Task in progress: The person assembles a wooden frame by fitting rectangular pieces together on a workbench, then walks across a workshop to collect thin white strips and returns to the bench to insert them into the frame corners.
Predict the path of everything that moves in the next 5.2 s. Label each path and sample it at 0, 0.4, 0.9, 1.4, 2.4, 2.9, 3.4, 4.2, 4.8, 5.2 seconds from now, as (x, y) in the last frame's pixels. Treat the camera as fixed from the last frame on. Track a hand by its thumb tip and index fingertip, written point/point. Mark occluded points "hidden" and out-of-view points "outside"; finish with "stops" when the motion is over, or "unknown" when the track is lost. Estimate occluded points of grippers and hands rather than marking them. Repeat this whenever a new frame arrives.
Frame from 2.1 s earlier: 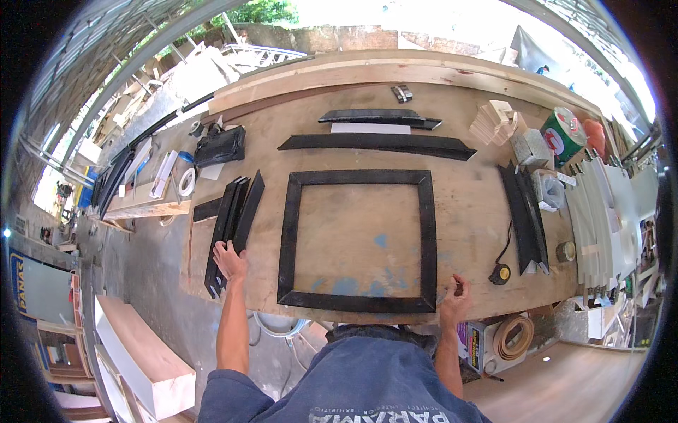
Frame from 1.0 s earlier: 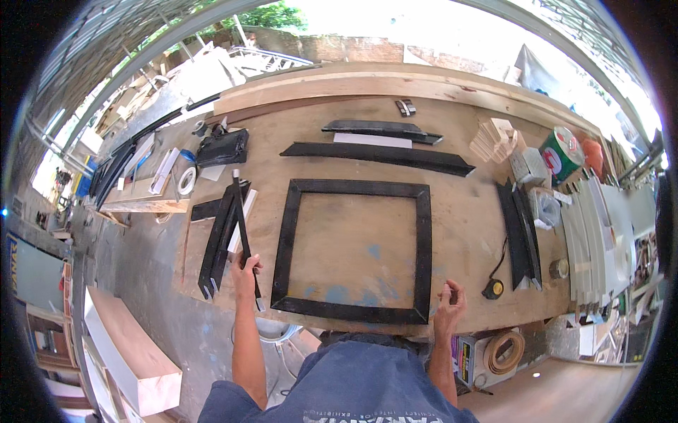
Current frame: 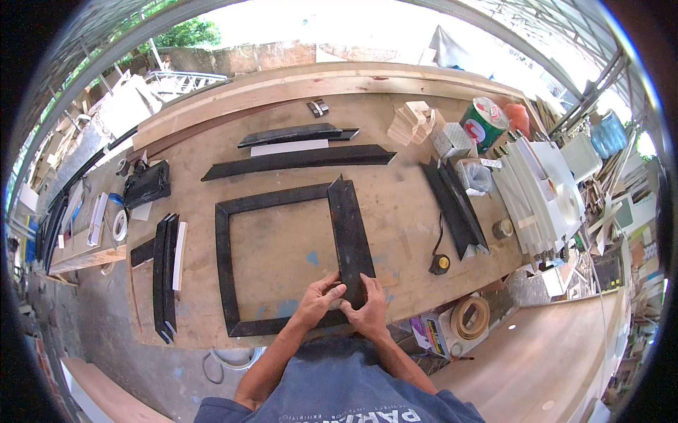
black mitered frame strip: (349, 238) (394, 223) (405, 234) stops
left hand: (343, 287)/(348, 274) (241, 289)/(231, 279) (292, 323)/(283, 309) (361, 323)/(365, 301) (353, 322)/(365, 303) (349, 321)/(360, 304) (359, 320)/(359, 290) (365, 320)/(374, 286) (359, 316)/(370, 287) (358, 314)/(370, 286)
right hand: (344, 301)/(361, 273) (386, 274)/(401, 257) (402, 283)/(410, 273) (376, 318)/(378, 306) (372, 313)/(373, 309) (371, 318)/(372, 311) (380, 317)/(373, 300) (378, 315)/(376, 303) (388, 313)/(393, 305) (375, 318)/(381, 312)

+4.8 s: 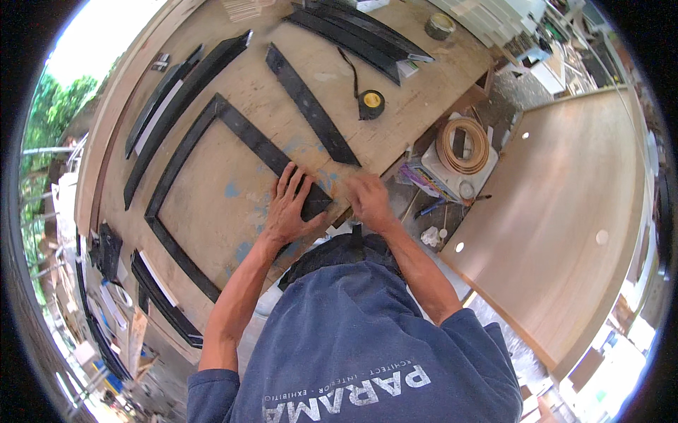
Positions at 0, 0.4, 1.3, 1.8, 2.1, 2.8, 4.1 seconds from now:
left hand: (321, 215)/(311, 177) (319, 213)/(310, 177) (324, 214)/(315, 178) (294, 198)/(286, 182) (320, 225)/(306, 204) (326, 228)/(310, 208) (314, 219)/(294, 186)
right hand: (350, 192)/(348, 182) (337, 207)/(339, 198) (335, 199)/(340, 199) (335, 201)/(338, 202) (337, 199)/(342, 200) (344, 210)/(350, 206) (344, 211)/(348, 209)

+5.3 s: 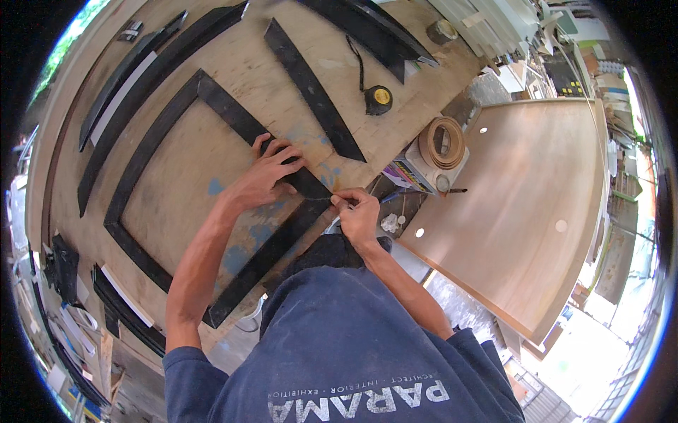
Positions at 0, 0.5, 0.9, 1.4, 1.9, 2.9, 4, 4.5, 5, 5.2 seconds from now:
L-shaped light wooden block: hidden hidden hidden hidden hidden hidden outside outside (239, 195) (256, 190)
left hand: (291, 195)/(305, 165) (292, 193)/(304, 164) (291, 189)/(301, 161) (293, 187)/(308, 159) (291, 182)/(293, 141) (252, 309)/(242, 303) outside (223, 10)/(198, 1) (261, 222)/(240, 208) (275, 217)/(257, 202)
right hand: (334, 197)/(335, 196) (331, 195)/(334, 195) (333, 194)/(334, 194) (329, 186)/(333, 188) (325, 174)/(330, 176) (369, 213)/(371, 212) (396, 273)/(396, 276) (421, 215)/(425, 211) (324, 201)/(327, 197) (324, 193)/(326, 195)

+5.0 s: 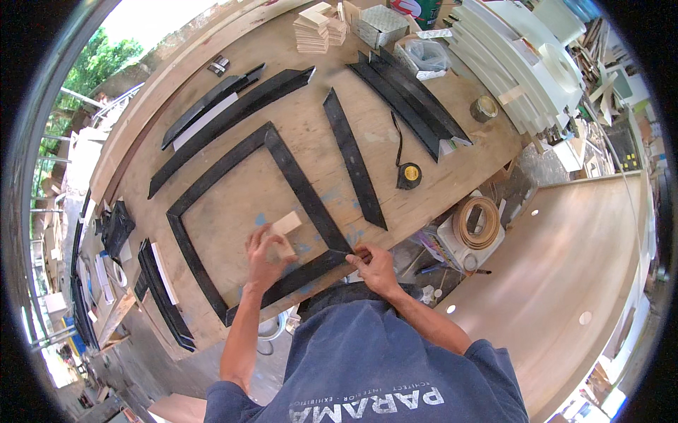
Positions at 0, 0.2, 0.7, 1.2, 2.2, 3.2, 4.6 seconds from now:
L-shaped light wooden block: (282, 232) (296, 232) (304, 235) (309, 236) (312, 237) (314, 236) (319, 238)
left hand: (294, 258)/(280, 242) (307, 258)/(295, 241) (306, 259)/(305, 241) (301, 259)/(311, 242) (306, 258)/(317, 242) (328, 255)/(324, 208) (303, 255)/(326, 247)
right hand: (350, 255)/(355, 253) (353, 250)/(355, 251) (360, 247)/(360, 249) (363, 244)/(364, 245) (364, 245)/(365, 247) (354, 254)/(364, 247) (333, 238)/(344, 228)

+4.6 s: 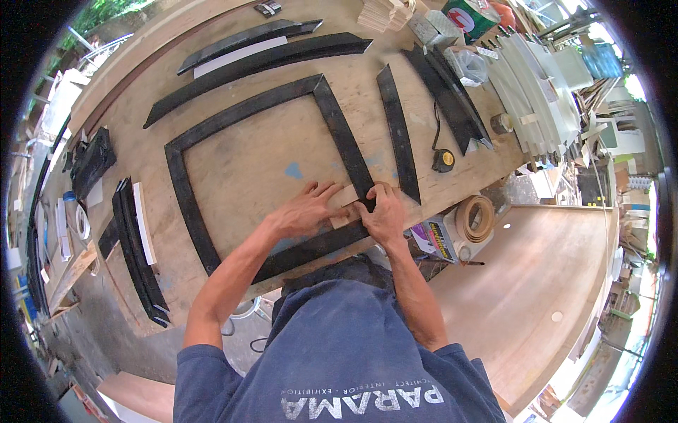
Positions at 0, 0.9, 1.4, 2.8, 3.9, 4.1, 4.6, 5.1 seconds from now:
black mitered frame strip: (399, 132) (426, 127) (511, 142) (437, 307) (372, 101) (388, 100) (393, 109) (390, 114)
L-shaped light wooden block: (341, 204) (325, 171) (445, 230) (394, 259) (313, 156) (248, 154) (244, 166) (387, 23)
left hand: (320, 219)/(350, 214) (314, 200)/(320, 163) (447, 278)/(445, 207) (393, 282)/(399, 226) (341, 185)/(305, 144) (279, 170)/(238, 141) (272, 185)/(235, 158) (378, 51)/(375, 11)
right hand: (357, 206)/(371, 197) (425, 161)/(420, 154) (415, 246)/(418, 207) (404, 264)/(424, 225) (378, 178)/(396, 151) (388, 150)/(407, 135) (394, 169)/(412, 153) (404, 277)/(415, 272)

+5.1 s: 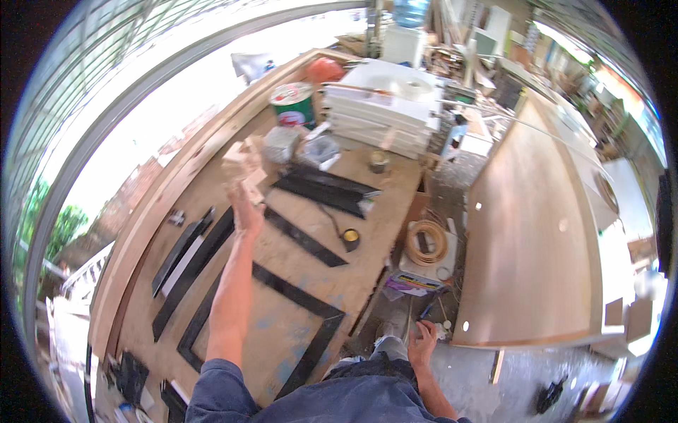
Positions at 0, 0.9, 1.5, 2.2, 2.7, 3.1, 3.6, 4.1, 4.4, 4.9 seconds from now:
left hand: (263, 204)/(237, 180) (432, 353)/(434, 341) (465, 376)/(459, 368) (559, 354)/(556, 353) (559, 320)/(554, 318) (593, 271)/(588, 268) (581, 246)/(577, 247) (564, 222)/(561, 226) (566, 175)/(562, 174) (557, 164)/(555, 166)
right hand: (412, 333)/(417, 323) outside (516, 413)/(515, 413) outside (603, 339)/(603, 339) (589, 336)/(588, 338) (598, 276)/(598, 278) (592, 219)/(591, 220) (589, 229)/(588, 232) (578, 173)/(578, 174)

